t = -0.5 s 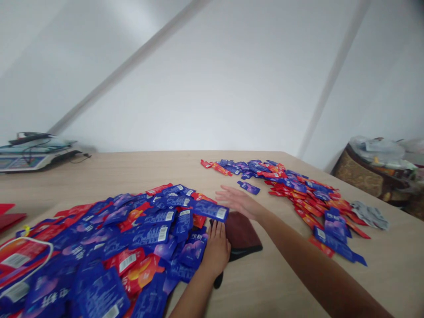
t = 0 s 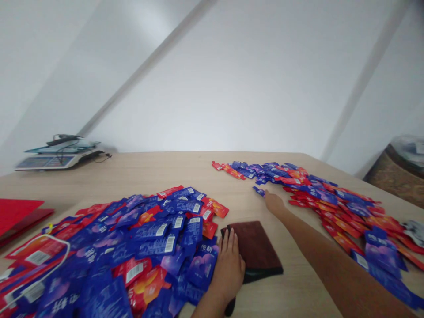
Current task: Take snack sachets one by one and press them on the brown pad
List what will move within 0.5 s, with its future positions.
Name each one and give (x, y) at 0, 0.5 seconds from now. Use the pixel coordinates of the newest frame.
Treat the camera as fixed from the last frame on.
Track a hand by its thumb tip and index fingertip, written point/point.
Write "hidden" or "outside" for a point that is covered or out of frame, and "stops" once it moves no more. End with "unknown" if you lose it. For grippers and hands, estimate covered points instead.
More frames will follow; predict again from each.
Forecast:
blue snack sachet: (260, 192) (252, 231)
right hand: (266, 199)/(264, 192) (259, 223)/(255, 214)

